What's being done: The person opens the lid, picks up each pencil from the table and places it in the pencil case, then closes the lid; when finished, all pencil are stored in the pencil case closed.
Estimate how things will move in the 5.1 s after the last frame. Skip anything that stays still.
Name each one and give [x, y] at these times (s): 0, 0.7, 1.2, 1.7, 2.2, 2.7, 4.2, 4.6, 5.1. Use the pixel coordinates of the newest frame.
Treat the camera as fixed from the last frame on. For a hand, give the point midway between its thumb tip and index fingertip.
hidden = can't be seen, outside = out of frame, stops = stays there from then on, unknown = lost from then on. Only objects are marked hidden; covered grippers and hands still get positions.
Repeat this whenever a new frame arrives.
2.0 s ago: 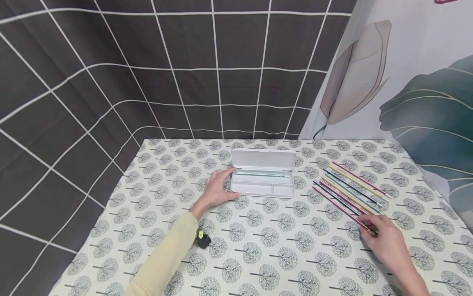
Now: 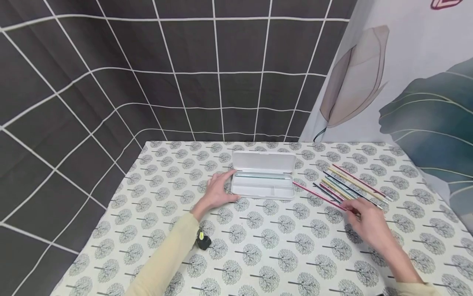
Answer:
red pencil: [321, 197] [308, 191] [299, 187] [288, 185] [280, 183] [273, 182] [262, 181] stops
right hand: [349, 211] [334, 201] [325, 196] [314, 193] [305, 187] [299, 186] [286, 183] stops

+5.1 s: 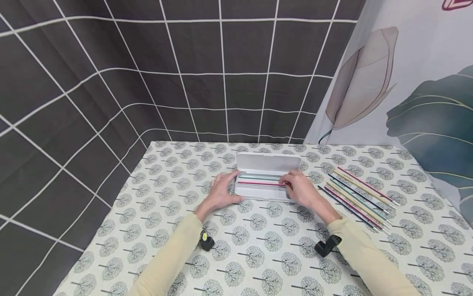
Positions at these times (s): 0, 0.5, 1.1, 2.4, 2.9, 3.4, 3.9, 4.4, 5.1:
dark blue pencil: [347, 208] [347, 208] [347, 208] [347, 208] [344, 207] [344, 207] [344, 206] [342, 208] [338, 203]
right hand: [287, 186] [301, 180] [344, 201] [374, 226] [376, 228] [376, 229] [375, 228] [375, 226] [371, 220]

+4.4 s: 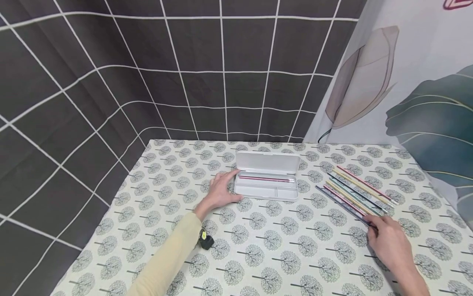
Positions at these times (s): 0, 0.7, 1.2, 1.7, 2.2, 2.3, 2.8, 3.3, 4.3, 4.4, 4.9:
dark blue pencil: [345, 207] [341, 202] [328, 194] [315, 192] [303, 186] [300, 184] [288, 182] [278, 180] [267, 181] stops
right hand: [374, 225] [369, 219] [356, 207] [343, 202] [330, 195] [328, 194] [315, 189] [305, 185] [293, 184] stops

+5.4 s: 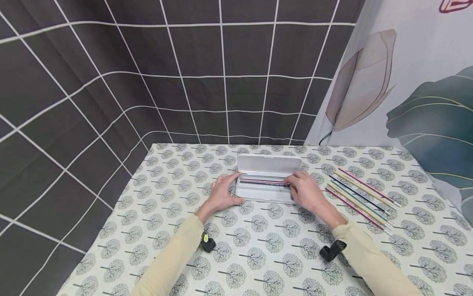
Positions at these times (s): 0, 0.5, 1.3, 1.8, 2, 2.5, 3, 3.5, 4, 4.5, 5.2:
red pencil: [355, 210] [355, 210] [355, 210] [355, 210] [355, 210] [354, 209] [354, 209] [353, 209] [353, 209] [351, 207] [336, 198]
right hand: [292, 186] [322, 188] [372, 217] [379, 225] [381, 226] [382, 228] [383, 227] [381, 227] [381, 226] [379, 223] [364, 213]

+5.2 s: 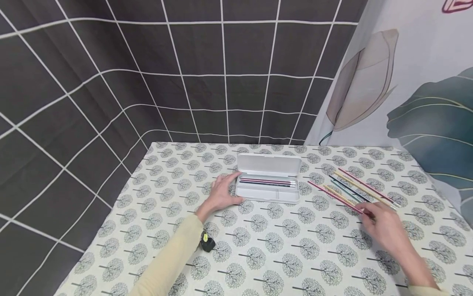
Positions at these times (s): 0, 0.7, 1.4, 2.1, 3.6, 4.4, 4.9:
red pencil: [338, 198] [317, 192] [302, 188] [289, 184] [269, 185] [266, 185] [265, 186]
right hand: [364, 213] [344, 203] [328, 196] [314, 191] [295, 188] [291, 188] [288, 188]

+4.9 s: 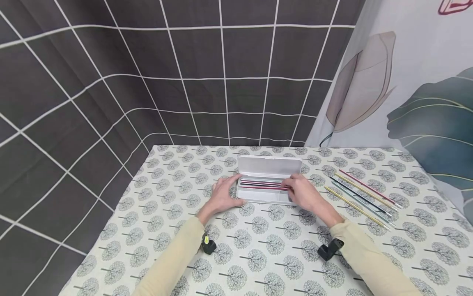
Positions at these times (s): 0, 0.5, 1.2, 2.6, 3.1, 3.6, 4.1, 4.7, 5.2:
yellow pencil: [356, 209] [356, 209] [356, 209] [356, 208] [355, 208] [355, 208] [350, 205] [335, 197] [322, 194]
right hand: [289, 190] [297, 186] [363, 211] [385, 225] [384, 225] [385, 224] [381, 221] [364, 211] [350, 205]

